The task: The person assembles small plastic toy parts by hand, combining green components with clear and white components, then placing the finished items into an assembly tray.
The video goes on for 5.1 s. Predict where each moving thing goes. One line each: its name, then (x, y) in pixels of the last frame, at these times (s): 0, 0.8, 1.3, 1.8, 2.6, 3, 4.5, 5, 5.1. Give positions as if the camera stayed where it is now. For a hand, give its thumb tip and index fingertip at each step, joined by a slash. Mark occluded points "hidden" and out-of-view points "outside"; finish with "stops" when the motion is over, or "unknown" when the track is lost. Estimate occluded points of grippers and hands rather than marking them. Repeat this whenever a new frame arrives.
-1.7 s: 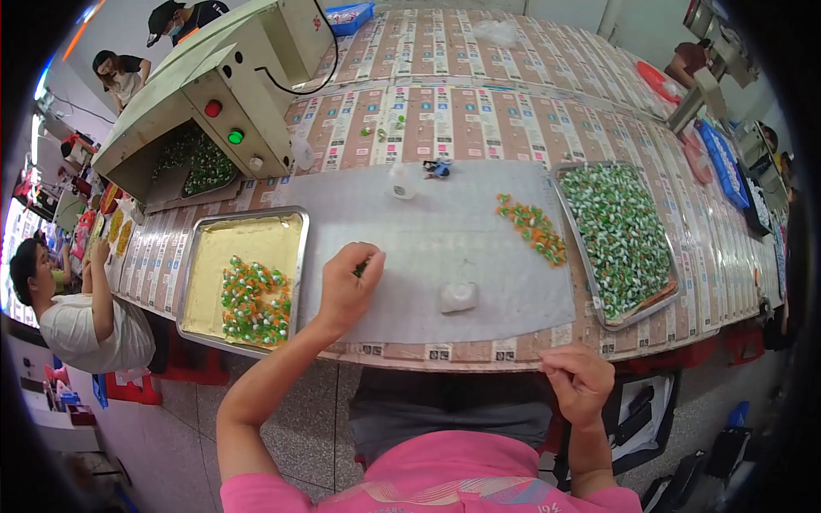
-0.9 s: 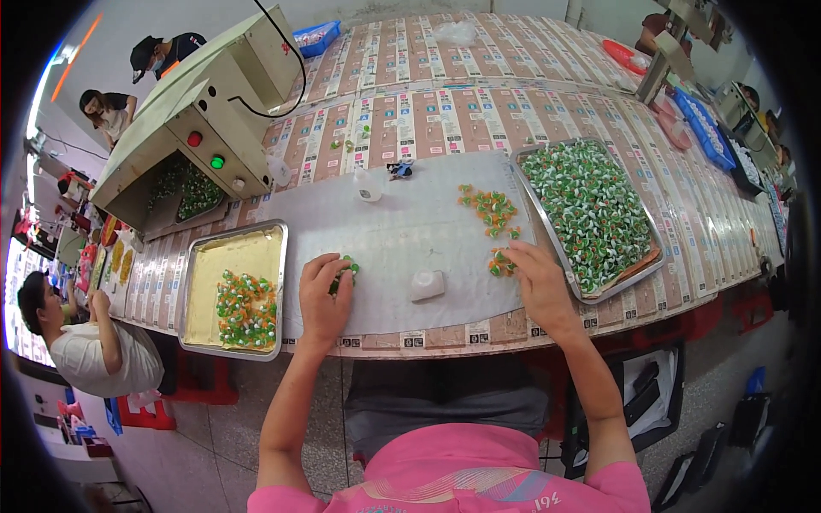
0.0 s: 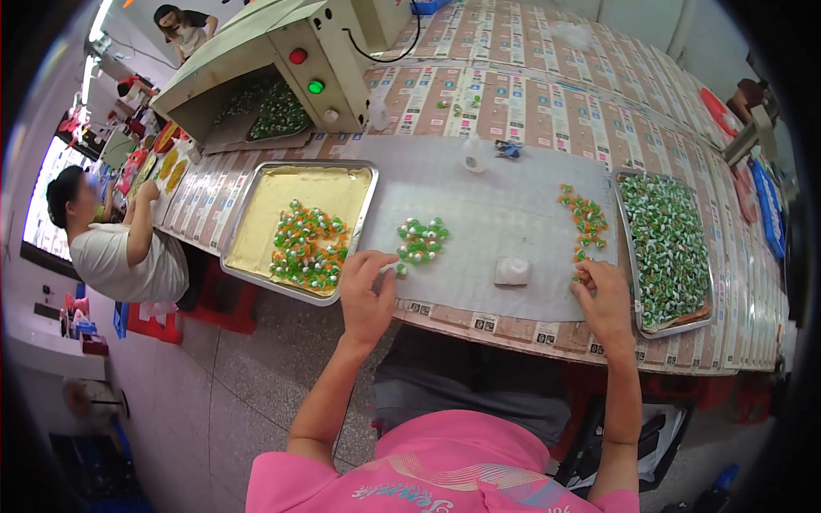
green and white toy part: (400, 269) (444, 296) (472, 313) (477, 319) (492, 321) (500, 322) hidden hidden hidden
green and orange toy part: (576, 277) (569, 286) (524, 263) (515, 262) (512, 315) (513, 322) hidden hidden hidden
green and orange toy part: hidden hidden hidden hidden hidden hidden (587, 273) (574, 277) (571, 278)
left hand: (387, 273)/(391, 259) (431, 289)/(432, 284) (464, 315)/(475, 303) (469, 319)/(479, 308) unknown
right hand: (577, 287)/(580, 274) (569, 295)/(571, 277) (533, 271)/(529, 253) (527, 267)/(516, 251) (519, 324)/(518, 310) (521, 328)/(519, 314) (596, 281)/(595, 267) (582, 291)/(581, 285) (574, 297)/(572, 288)

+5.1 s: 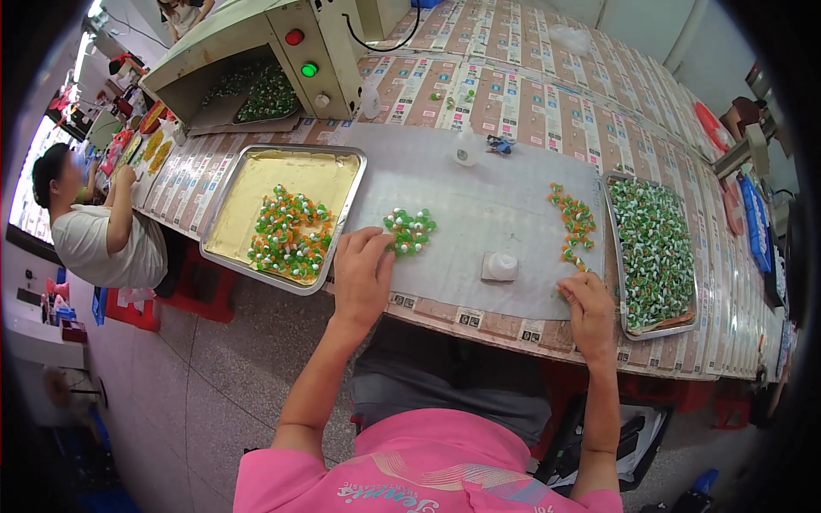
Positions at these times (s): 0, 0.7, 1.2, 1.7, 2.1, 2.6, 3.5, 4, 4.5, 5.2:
green and white toy part: hidden hidden (454, 310) (458, 310) (482, 312) (492, 318) hidden hidden hidden hidden
green and orange toy part: (565, 276) (545, 280) (511, 255) (515, 264) (501, 310) (505, 318) (338, 240) hidden hidden hidden
green and white toy part: hidden (413, 263) (413, 263) (413, 263) (413, 263) (413, 263) (413, 263) (413, 263) (430, 280) (454, 304)
green and orange toy part: hidden hidden hidden hidden hidden hidden hidden (579, 259) (552, 300) (515, 254)
left hand: (388, 257)/(390, 240) (435, 294)/(432, 278) (455, 317)/(459, 299) (460, 320)/(462, 304) (479, 319)/(480, 304) (489, 325)/(491, 311) (336, 251)/(332, 239) (262, 242)/(256, 231) (417, 272)/(423, 255) (454, 313)/(458, 297)
right hand: (567, 295)/(565, 286) (546, 290)/(547, 272) (517, 262)/(513, 249) (520, 271)/(518, 256) (505, 320)/(505, 300) (509, 325)/(508, 311) (589, 279)/(591, 262) (586, 277)/(584, 258) (555, 305)/(556, 290) (523, 261)/(519, 245)

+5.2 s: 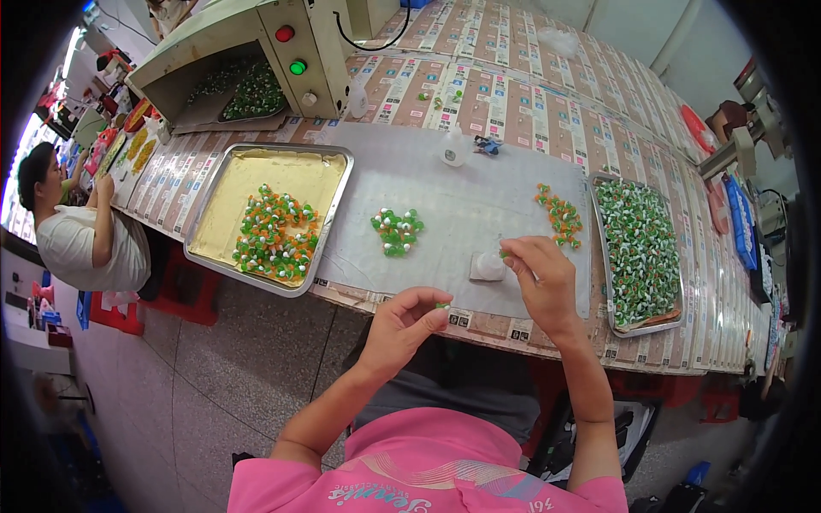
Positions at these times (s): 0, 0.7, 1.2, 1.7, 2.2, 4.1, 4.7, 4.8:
green and white toy part: (443, 305) (466, 308) (478, 320) (483, 331) (335, 241) hidden hidden hidden
green and orange toy part: (504, 254) (491, 305) (496, 317) (498, 328) (354, 238) hidden hidden hidden
green and orange toy part: hidden hidden hidden hidden hidden (504, 253) (503, 294) (498, 302)
left hand: (444, 314)/(447, 298) (465, 310)/(470, 297) (480, 323)/(486, 310) (483, 335)/(488, 321) (341, 255)/(341, 239) (420, 298)/(425, 286) (469, 310)/(472, 296) (470, 313)/(472, 297)
right hand: (512, 261)/(509, 244) (500, 311)/(501, 295) (505, 323)/(503, 308) (505, 332)/(504, 322) (579, 277)/(583, 261) (513, 260)/(507, 243) (510, 304)/(510, 285) (505, 312)/(507, 294)

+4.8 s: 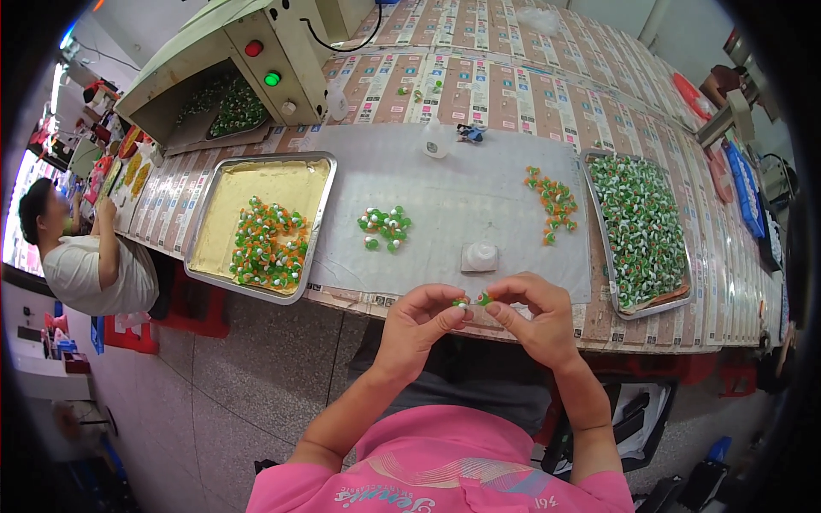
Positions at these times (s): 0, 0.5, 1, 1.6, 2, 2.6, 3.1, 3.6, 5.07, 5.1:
green and white toy part: (460, 303) (475, 311) (483, 322) hidden hidden hidden hidden hidden hidden hidden
green and orange toy part: (484, 299) (487, 309) (493, 321) hidden hidden hidden hidden hidden hidden hidden
green and white toy part: (371, 242) (371, 242) (371, 242) (371, 242) (371, 242) hidden hidden (446, 305) (464, 306) (465, 307)
green and orange toy part: hidden hidden hidden (555, 234) (553, 245) (540, 292) (530, 273) (514, 260) (480, 308) (481, 308)
left hand: (456, 312)/(458, 294) (471, 318)/(471, 304) (478, 330)/(481, 318) (254, 255)/(250, 244) (276, 252)/(271, 234) (379, 257)/(379, 246) (386, 266)/(387, 257) (441, 314)/(444, 301) (456, 314)/(460, 300) (457, 314)/(461, 300)
right hand: (492, 309)/(493, 290) (496, 316)/(494, 302) (501, 326)/(500, 315) (567, 243)/(566, 228) (552, 258)/(552, 238) (538, 300)/(537, 287) (531, 282)/(522, 265) (519, 265)/(512, 253) (486, 318)/(487, 300) (486, 318)/(487, 300)

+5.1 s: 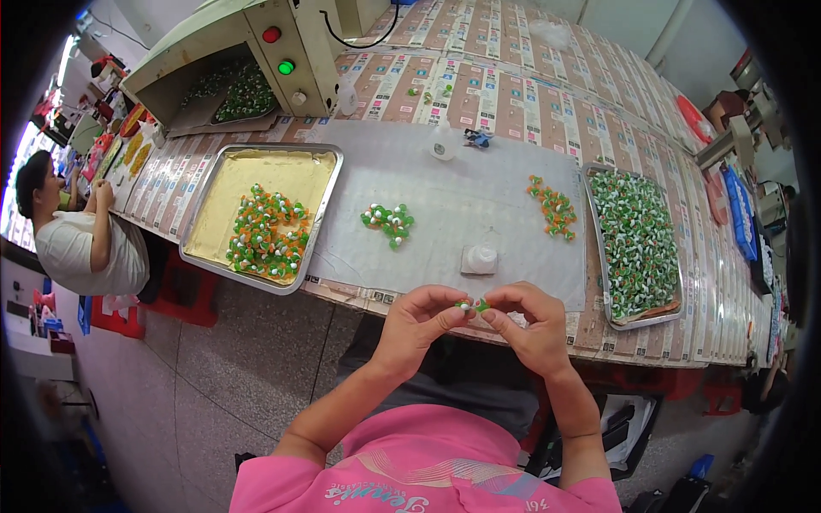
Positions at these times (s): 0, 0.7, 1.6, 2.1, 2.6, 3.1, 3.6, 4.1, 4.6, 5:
green and white toy part: (463, 305) (474, 318) hidden hidden hidden hidden hidden hidden hidden hidden
green and white toy part: hidden hidden hidden hidden hidden hidden (441, 309) (442, 313) (453, 307) (462, 311)
green and orange toy part: hidden hidden hidden hidden (538, 290) (508, 259) (497, 251) (487, 250) (479, 300) (482, 310)
left hand: (458, 310)/(462, 297) (471, 323)/(475, 311) (240, 233)/(236, 222) (365, 244)/(370, 220) (384, 233)/(387, 218) (411, 284)/(418, 266) (437, 317)/(441, 299) (440, 321)/(442, 304) (450, 316)/(450, 299) (463, 321)/(461, 304)
right hand: (487, 316)/(489, 298) (495, 321)/(490, 311) (555, 238)/(553, 225) (552, 283)/(553, 271) (537, 299)/(535, 280) (512, 268)/(511, 249) (504, 261)/(499, 244) (496, 259)/(490, 243) (484, 309)/(479, 286) (488, 309)/(479, 301)

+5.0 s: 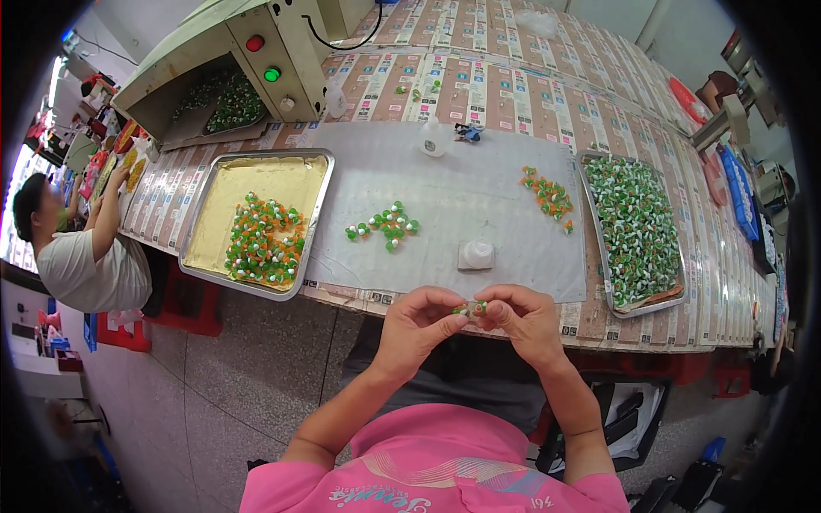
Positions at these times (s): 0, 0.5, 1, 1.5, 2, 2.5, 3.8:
green and white toy part: (460, 310) (469, 313) (476, 321) (483, 321) (483, 325) hidden hidden
green and orange toy part: (480, 308) (481, 312) (489, 314) (498, 317) (495, 322) (395, 283) hidden
left hand: (462, 320)/(459, 303) (472, 323)/(471, 307) (475, 329)/(477, 314) (486, 332)/(487, 312) (483, 333)/(485, 315) (394, 289)/(394, 278) (360, 246)/(361, 221)
right hand: (486, 307)/(477, 299) (489, 305)/(485, 300) (488, 313)/(485, 308) (500, 328)/(500, 302) (498, 326)/(499, 308) (498, 339)/(500, 310) (556, 270)/(556, 259)

